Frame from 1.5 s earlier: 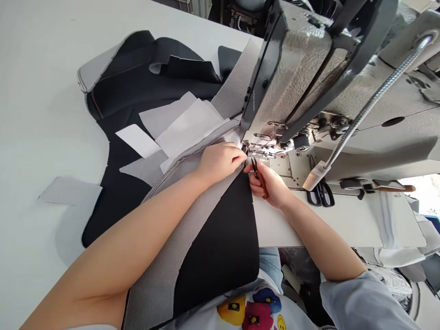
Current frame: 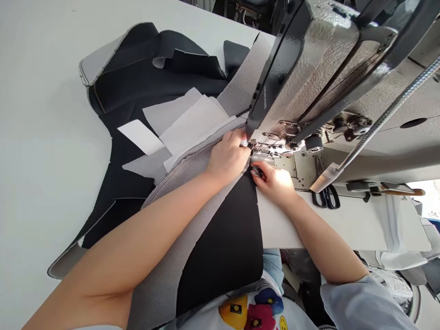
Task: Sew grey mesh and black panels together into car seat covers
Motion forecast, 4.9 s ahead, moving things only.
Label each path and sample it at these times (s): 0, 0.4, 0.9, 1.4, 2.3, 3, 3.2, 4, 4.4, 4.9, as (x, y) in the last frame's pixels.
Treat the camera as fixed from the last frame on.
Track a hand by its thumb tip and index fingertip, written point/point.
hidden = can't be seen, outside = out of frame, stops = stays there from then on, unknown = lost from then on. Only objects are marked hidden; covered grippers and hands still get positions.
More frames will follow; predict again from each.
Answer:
grey mesh and black seat cover: (187, 174) (187, 172) (186, 173) (186, 173) (187, 172) (186, 173) (187, 173) (188, 174) (190, 176) (192, 195)
red thread snips: (257, 171) (258, 171) (258, 171) (258, 171) (259, 171) (260, 172) (260, 171) (255, 170) (264, 185) (283, 190)
left hand: (245, 150)/(244, 155) (241, 149)/(240, 158) (242, 149)/(241, 160) (242, 149)/(241, 159) (241, 149)/(239, 158) (242, 150)/(242, 157) (244, 150)/(242, 156) (248, 152)/(244, 155) (249, 148)/(250, 152) (219, 147)/(223, 121)
right hand: (255, 175)/(252, 167) (257, 174)/(252, 167) (258, 174)/(252, 166) (257, 174)/(252, 166) (260, 176)/(252, 167) (259, 174)/(252, 166) (262, 173)/(251, 159) (261, 171)/(250, 154) (277, 189)/(260, 170) (284, 191)/(276, 178)

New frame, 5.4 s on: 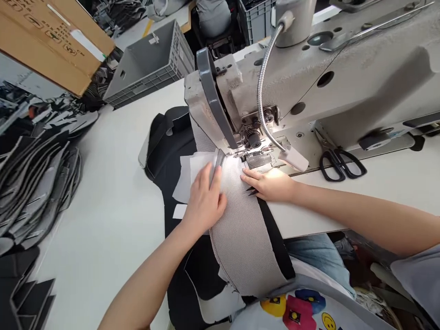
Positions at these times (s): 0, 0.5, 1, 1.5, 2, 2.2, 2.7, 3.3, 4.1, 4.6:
grey mesh and black seat cover: (217, 209) (217, 204) (218, 203) (219, 206) (220, 201) (221, 201) (220, 202) (219, 198) (220, 205) (219, 205)
red thread snips: (253, 191) (257, 192) (258, 189) (271, 217) (268, 211) (269, 202) (291, 136) stops
left hand: (222, 191)/(223, 167) (240, 175)/(244, 165) (242, 174)/(244, 164) (243, 179)/(245, 170) (244, 173)/(246, 167) (245, 173)/(246, 166) (241, 173)/(244, 168) (238, 198)/(243, 171) (232, 181)/(246, 164) (242, 188)/(243, 166)
right hand: (256, 192)/(243, 176) (258, 191)/(244, 177) (261, 187)/(248, 177) (264, 210)/(272, 209) (262, 207)/(267, 206) (264, 202)/(269, 199) (271, 214)/(259, 205) (250, 214)/(245, 212) (264, 223)/(248, 214) (277, 253)/(249, 221)

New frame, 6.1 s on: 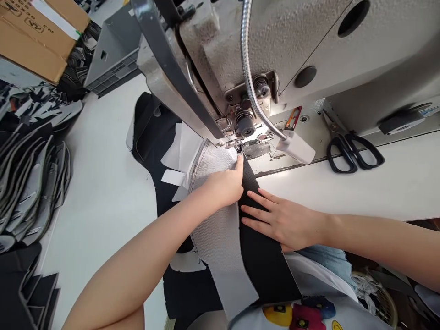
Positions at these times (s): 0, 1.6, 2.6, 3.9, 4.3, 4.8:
grey mesh and black seat cover: (210, 200) (206, 198) (207, 195) (207, 190) (213, 191) (207, 190)
right hand: (272, 253)/(242, 220) (263, 242)/(235, 219) (257, 235)/(234, 222) (254, 228)/(233, 215) (251, 227)/(232, 211) (245, 221)/(230, 211)

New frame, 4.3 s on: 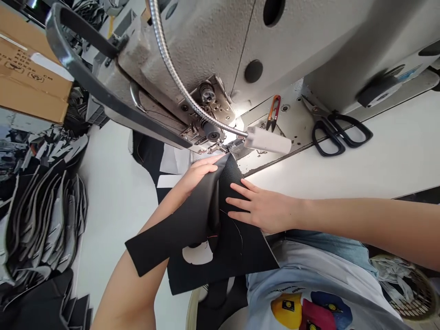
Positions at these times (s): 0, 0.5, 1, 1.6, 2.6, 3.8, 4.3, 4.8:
grey mesh and black seat cover: (206, 197) (201, 197) (199, 195) (200, 195) (201, 196) (201, 192) (196, 185) (196, 183)
left hand: (218, 167)/(227, 155) (227, 183)/(229, 159) (229, 179)/(229, 155) (199, 148)/(201, 147) (226, 187)/(223, 158) (225, 180)/(229, 160) (226, 172)/(233, 160) (220, 209)/(227, 180)
right hand: (250, 226)/(229, 214) (242, 221)/(226, 214) (243, 217)/(235, 213) (248, 219)/(242, 215) (249, 212)/(234, 202) (240, 210)/(229, 205) (240, 208)/(237, 202) unknown

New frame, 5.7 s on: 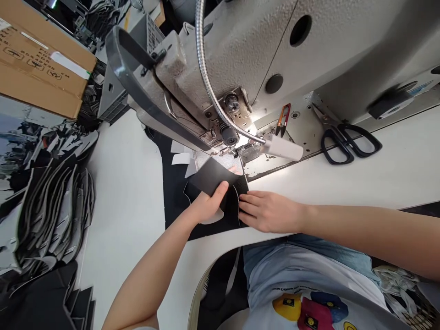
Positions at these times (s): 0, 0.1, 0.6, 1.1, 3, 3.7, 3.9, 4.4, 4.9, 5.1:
grey mesh and black seat cover: (201, 174) (200, 174) (201, 174) (197, 174) (196, 168) (190, 161) (189, 160) (184, 157) (180, 152) (175, 147)
left hand: (228, 184)/(234, 169) (221, 180)/(223, 167) (230, 186)/(234, 178) (207, 186)/(211, 171) (233, 185)/(238, 175) (236, 180)/(241, 172) (234, 177)/(239, 168) (235, 180)/(241, 175) (233, 178)/(238, 174) (233, 170)/(237, 166)
right hand: (248, 217)/(240, 216) (251, 232)/(243, 234) (237, 243)/(227, 238) (253, 190)/(245, 192) unknown

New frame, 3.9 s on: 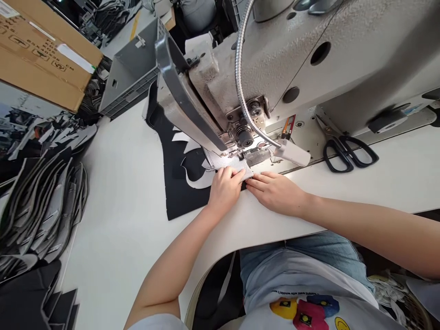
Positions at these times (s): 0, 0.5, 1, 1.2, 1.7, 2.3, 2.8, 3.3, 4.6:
grey mesh and black seat cover: (197, 159) (192, 156) (189, 151) (184, 146) (179, 129) (176, 129) (174, 127) (178, 129) (180, 221)
left hand: (239, 178)/(244, 171) (241, 181)/(246, 177) (239, 179)/(243, 176) (238, 172)/(242, 168) (235, 162)/(239, 159) (234, 161)/(238, 163) (218, 157)/(225, 154) (211, 164)/(192, 162) (187, 211)/(181, 210)
right hand: (255, 191)/(246, 186) (253, 190)/(247, 183) (256, 184)/(248, 175) (255, 182)/(249, 172) (256, 183)/(249, 174) (255, 182)/(249, 174) (256, 182)/(249, 178) (258, 183)/(251, 179) (208, 185)/(205, 194)

